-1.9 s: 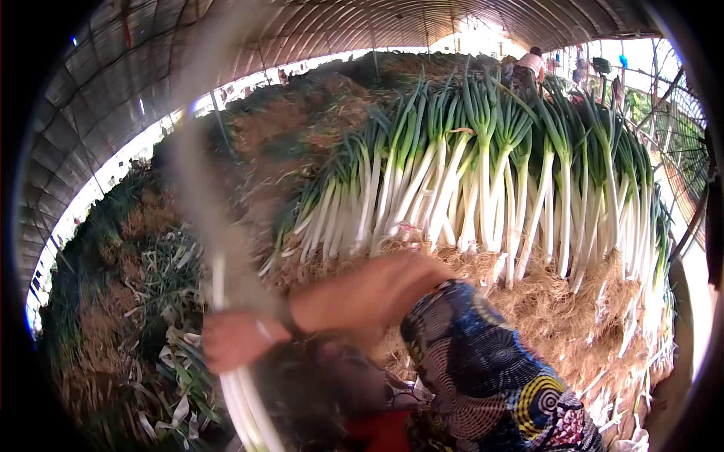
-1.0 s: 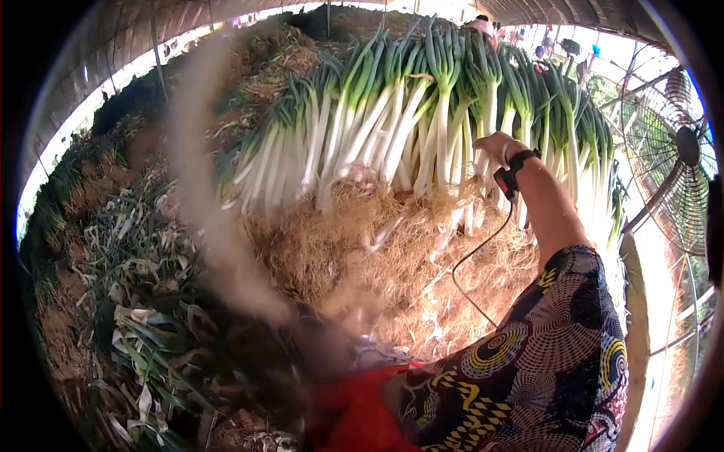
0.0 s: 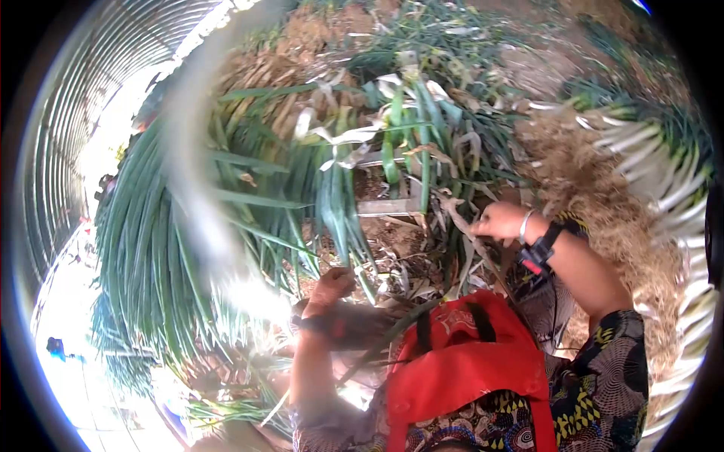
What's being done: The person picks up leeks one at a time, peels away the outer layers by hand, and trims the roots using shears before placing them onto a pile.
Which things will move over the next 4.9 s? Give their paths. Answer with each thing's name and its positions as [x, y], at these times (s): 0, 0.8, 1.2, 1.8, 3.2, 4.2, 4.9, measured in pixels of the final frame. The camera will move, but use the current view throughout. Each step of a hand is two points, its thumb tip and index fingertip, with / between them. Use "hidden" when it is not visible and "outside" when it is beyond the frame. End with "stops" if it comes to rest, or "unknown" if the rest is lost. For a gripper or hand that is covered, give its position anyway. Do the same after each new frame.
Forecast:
metal trimming tool with hose: [457, 216] [496, 117] [496, 117] [458, 163] [378, 234] [362, 183] [402, 187]
pair of leeks: [335, 186] [339, 158] [337, 157] [335, 228] [359, 262] [367, 242] [351, 257]
left hand: [353, 275]/[354, 275] [357, 182]/[312, 174] [344, 177]/[321, 173] [319, 316]/[287, 271] [352, 276]/[331, 257] [365, 281]/[349, 264] [330, 278]/[311, 257]
right hand: [471, 230]/[489, 235] [516, 142]/[493, 131] [514, 130]/[490, 131] [463, 172]/[451, 178] [397, 258]/[401, 252] [373, 198]/[377, 200] [404, 204]/[416, 203]

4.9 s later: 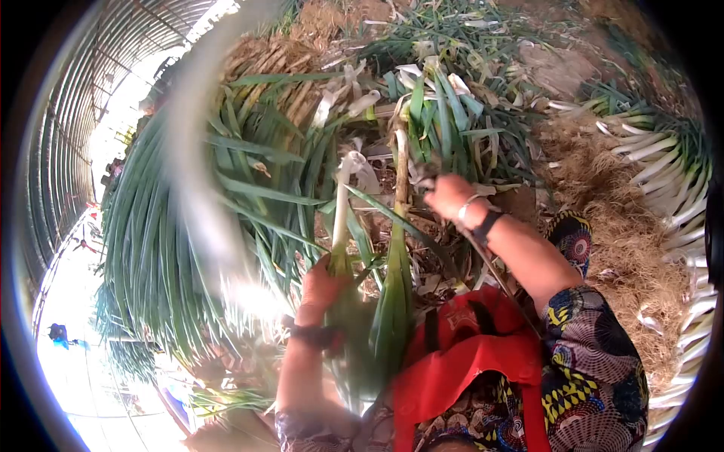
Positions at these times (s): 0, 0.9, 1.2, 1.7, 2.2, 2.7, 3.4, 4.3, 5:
metal trimming tool with hose: [424, 183] [453, 259] [442, 226] [431, 167] [455, 248] [431, 188] [400, 290] [360, 197] [381, 239]
pair of leeks: [369, 254] [377, 252] [375, 251] [375, 247] [372, 254] [373, 263] [370, 269] [368, 265] [367, 263]
left hand: [345, 275]/[326, 252] [403, 257]/[382, 243] [409, 258]/[393, 249] [411, 253]/[393, 242] [400, 270]/[382, 257] [404, 288]/[385, 271] [343, 262]/[333, 252] [335, 249]/[330, 243] [354, 248]/[342, 245]
right hand: [426, 201]/[437, 201] [459, 279]/[473, 271] [446, 246]/[456, 245] [425, 182]/[432, 187] [461, 277]/[472, 272] [428, 205]/[431, 206] [424, 312]/[432, 301] [371, 208]/[376, 207] [396, 261]/[405, 255]

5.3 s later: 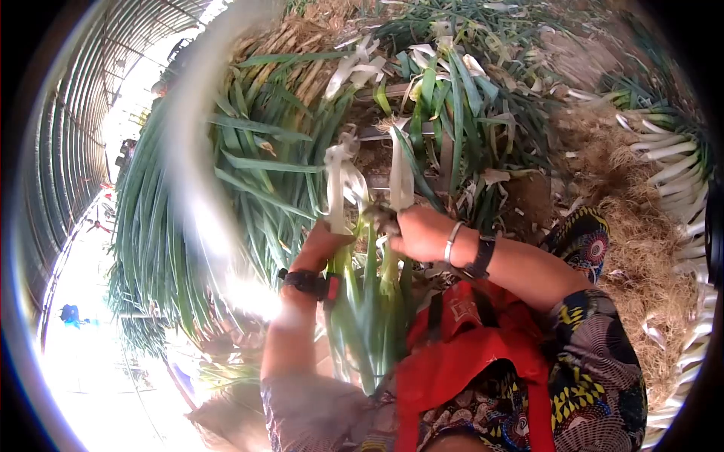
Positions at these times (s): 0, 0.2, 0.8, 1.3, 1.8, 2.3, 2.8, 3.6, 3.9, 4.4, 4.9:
metal trimming tool with hose: [382, 220] [405, 199] [425, 189] [454, 255] stops
pair of leeks: [366, 251] [367, 253] [380, 232] [355, 244] [365, 293] [359, 293] [359, 306] [324, 294] [326, 292] [323, 299] [362, 302]
leek outer skin and leaf: hidden hidden hidden hidden [425, 167] [399, 246] [404, 213] [413, 144] [370, 188] [389, 162] [389, 162]
left hand: [357, 237]/[344, 228] [361, 234]/[351, 233] [395, 229]/[391, 218] [354, 280]/[347, 253] [366, 343]/[367, 320] [373, 329]/[364, 305] [362, 350]/[365, 331] [337, 339]/[327, 317] [337, 335]/[329, 309] [332, 341]/[338, 324] [362, 348]/[353, 327]
right hand: [396, 241]/[409, 237] [413, 222]/[426, 222] [430, 202]/[438, 195] [402, 130]/[401, 125] [420, 88]/[426, 89] [369, 207]/[367, 177] [389, 230]/[364, 199] [383, 18]/[400, 12] [396, 131]/[396, 119] [321, 180]/[334, 161] [454, 118]/[448, 121]

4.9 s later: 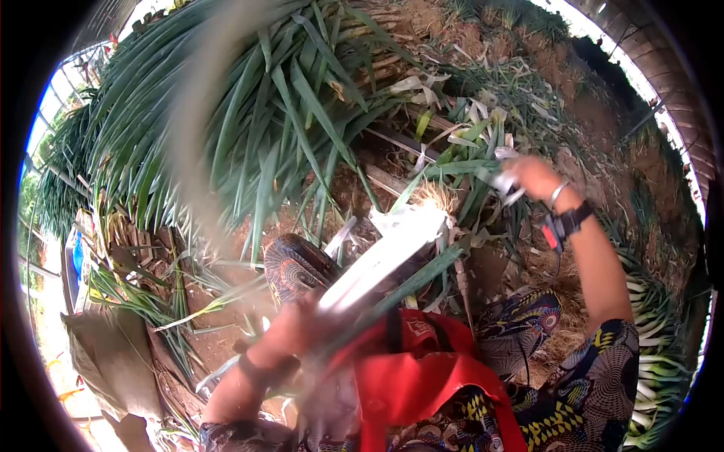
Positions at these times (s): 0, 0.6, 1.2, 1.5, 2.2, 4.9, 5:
pair of leeks: [356, 280] [391, 276] [385, 304] [393, 306] [397, 305] hidden outside
left hand: [335, 328]/[333, 303] [373, 310]/[364, 291] [366, 327]/[365, 309] [371, 334]/[365, 312] [368, 334]/[365, 315] unknown
right hand: [508, 174]/[500, 173] [450, 255]/[453, 237] [456, 287]/[457, 282] [495, 237]/[493, 236] [487, 237]/[490, 234] unknown

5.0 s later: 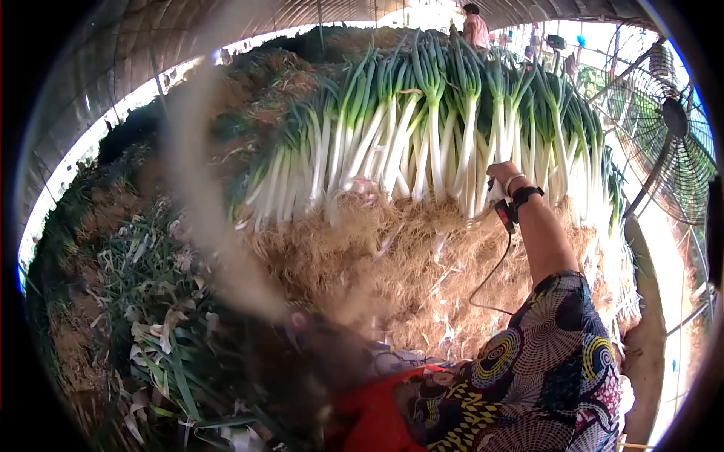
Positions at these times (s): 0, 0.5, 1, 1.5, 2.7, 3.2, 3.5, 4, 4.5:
metal trimming tool with hose: [273, 403] [273, 403] [273, 403] [248, 402] [190, 371] [208, 379] [207, 376] [199, 394] [207, 389]
pair of leeks: [501, 153] [471, 142] hidden hidden hidden hidden hidden hidden hidden
left hand: [234, 449]/[232, 443] [241, 449]/[242, 444] outside outside unknown
right hand: [485, 172]/[488, 178] [475, 156]/[487, 159] [256, 323]/[250, 316] [241, 413]/[244, 411] [192, 374]/[194, 385] [206, 384]/[210, 391] [210, 385]/[212, 389] [206, 403]/[217, 404] [215, 399]/[217, 398]

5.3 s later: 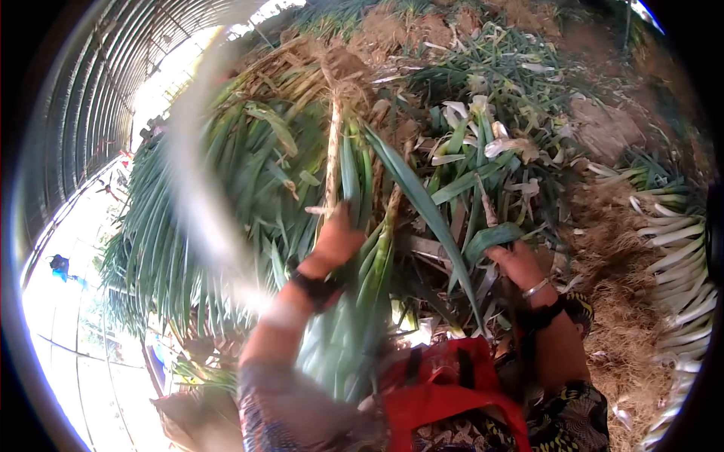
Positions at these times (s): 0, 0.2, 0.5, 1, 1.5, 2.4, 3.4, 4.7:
metal trimming tool with hose: [491, 220] [489, 229] [483, 242] [495, 243] [506, 246] [458, 359] [439, 244] [418, 294]
bunch of unpeeled leeks: [356, 249] [358, 259] [366, 269] [366, 269] [366, 269] [366, 269] [366, 269] [367, 249]
single leek: hidden hidden hidden [396, 246] [253, 238] [415, 296] [412, 291] [413, 287]
left hand: [361, 237]/[347, 203] [342, 339]/[344, 300] [347, 325]/[345, 320] [406, 256]/[389, 242] [267, 248]/[259, 194] [415, 306]/[416, 303] [405, 299]/[400, 285] [384, 255]/[380, 243]
right hand: [488, 249]/[489, 243] [485, 256]/[484, 247] [479, 267]/[480, 256] [489, 271]/[491, 263] [497, 270]/[502, 263] [467, 391]/[461, 370] [448, 274]/[445, 263] [428, 322]/[436, 307]

